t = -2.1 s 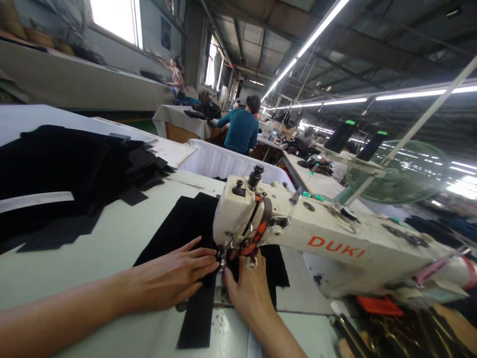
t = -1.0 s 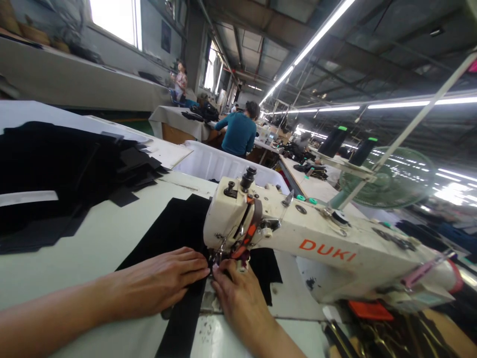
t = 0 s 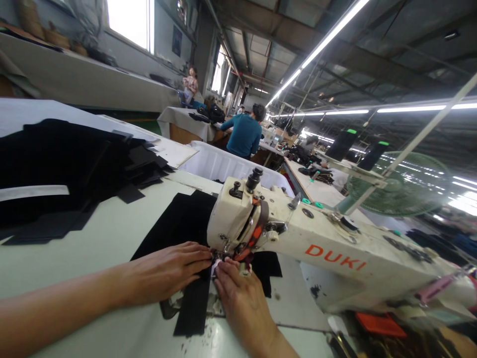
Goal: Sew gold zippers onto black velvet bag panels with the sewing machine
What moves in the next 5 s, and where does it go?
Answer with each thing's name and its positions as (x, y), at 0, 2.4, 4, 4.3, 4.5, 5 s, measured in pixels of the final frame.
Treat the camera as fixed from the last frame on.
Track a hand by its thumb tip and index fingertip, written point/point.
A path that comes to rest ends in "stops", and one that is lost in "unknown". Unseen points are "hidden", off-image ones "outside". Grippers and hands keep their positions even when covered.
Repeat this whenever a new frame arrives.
black velvet panel assembly with gold zipper: (200, 245) outside outside outside outside outside
left hand: (199, 272)/(217, 264) outside/(138, 344) outside outside unknown

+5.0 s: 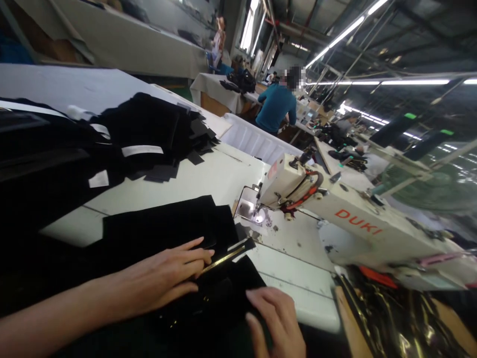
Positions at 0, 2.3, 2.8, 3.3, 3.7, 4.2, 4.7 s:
black velvet panel assembly with gold zipper: (195, 273) (199, 259) (197, 259) (196, 262) (203, 252) (162, 301) outside
right hand: (249, 310)/(242, 291) (242, 279)/(247, 256) (241, 264)/(243, 245) (220, 219)/(227, 206) (222, 212)/(226, 210) (213, 276)/(222, 260) (192, 317)/(192, 314)

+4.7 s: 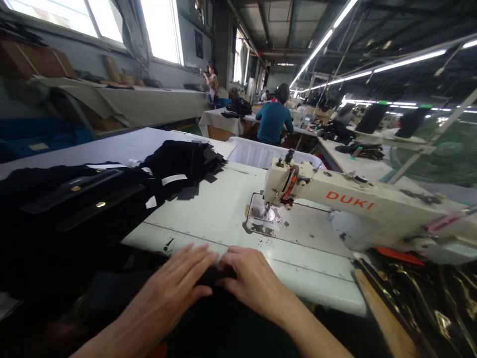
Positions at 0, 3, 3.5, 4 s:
black velvet panel assembly with gold zipper: (209, 313) (259, 296) (258, 322) (256, 334)
right hand: (221, 282)/(221, 279) (258, 306)/(269, 279) (290, 302)/(290, 312) (282, 337)/(285, 356)

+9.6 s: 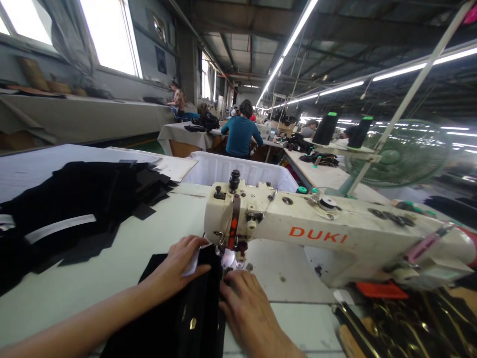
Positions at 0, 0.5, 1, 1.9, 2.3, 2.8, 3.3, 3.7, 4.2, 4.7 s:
black velvet panel with leather trim and white label: (173, 313) (172, 315) (170, 309) (171, 309) (173, 301) stops
gold zipper on black tape: (221, 323) (215, 324) (215, 321) (216, 320) (217, 311) (218, 309) (219, 311) (220, 311) (219, 307) (220, 306)
left hand: (203, 263)/(206, 250) (200, 316)/(211, 280) (203, 302)/(224, 279) (199, 304)/(222, 283) (200, 296)/(223, 273) (204, 287)/(223, 267) (204, 284)/(223, 264) (202, 285)/(222, 266) (205, 281)/(223, 263) (210, 279)/(222, 261)
right hand: (223, 304)/(217, 287) (216, 304)/(214, 281) (219, 306)/(214, 282) (222, 310)/(214, 291) (220, 302)/(216, 281) (223, 300)/(216, 277) (223, 296)/(218, 273) (226, 299)/(219, 277) (228, 294)/(219, 275) (231, 290)/(219, 272)

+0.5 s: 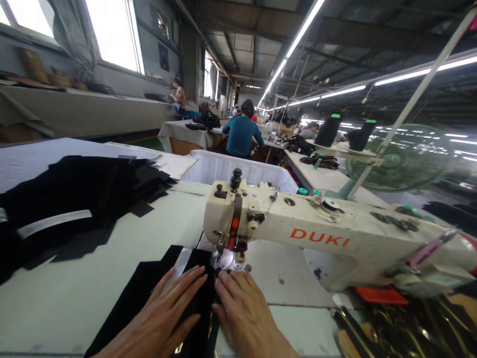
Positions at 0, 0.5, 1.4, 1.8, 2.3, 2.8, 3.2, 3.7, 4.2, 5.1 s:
black velvet panel with leather trim and white label: (168, 313) (167, 307) (167, 307) (169, 299) (172, 299) (173, 298) (172, 300) (174, 299) (171, 298) (150, 311)
gold zipper on black tape: (212, 323) (212, 321) (213, 320) (214, 311) (215, 309) (215, 310) (216, 310) (216, 306) (217, 306) (251, 321)
left hand: (196, 315)/(209, 278) (200, 301)/(222, 278) (196, 302)/(220, 282) (197, 294)/(222, 272) (201, 285)/(221, 265) (201, 282)/(221, 263) (199, 284)/(220, 264) (202, 280)/(221, 262) (208, 278)/(220, 260) (165, 344)/(189, 301)
right hand: (213, 304)/(212, 280) (216, 305)/(212, 281) (218, 309)/(211, 290) (217, 301)/(214, 279) (220, 299)/(214, 276) (220, 295)/(216, 271) (223, 298)/(217, 276) (226, 294)/(217, 274) (228, 289)/(218, 270) (268, 336)/(253, 330)

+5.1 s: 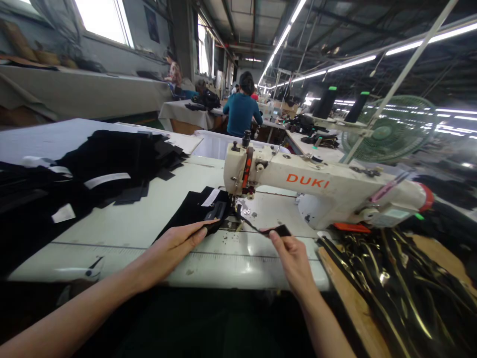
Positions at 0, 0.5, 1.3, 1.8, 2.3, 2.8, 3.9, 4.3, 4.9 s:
black velvet panel with leather trim and white label: (195, 218) (191, 231) (192, 231) (192, 235) (196, 214) (200, 208) (200, 207) (198, 212) (199, 208)
gold zipper on black tape: (257, 228) (233, 239) (231, 240) (230, 245) (232, 228) (233, 222) stops
left hand: (209, 229)/(216, 219) (196, 265)/(226, 248) (207, 284)/(230, 256) (206, 293)/(230, 252) (215, 243)/(235, 231) (220, 255)/(236, 223) (219, 258)/(236, 228) stops
right hand: (268, 231)/(259, 234) (232, 281)/(219, 267) (229, 281)/(218, 272) (247, 245)/(229, 226) (241, 226)/(228, 217) (243, 218)/(239, 213) (242, 214)/(238, 213) (242, 210)/(242, 209) (240, 225)/(231, 219)

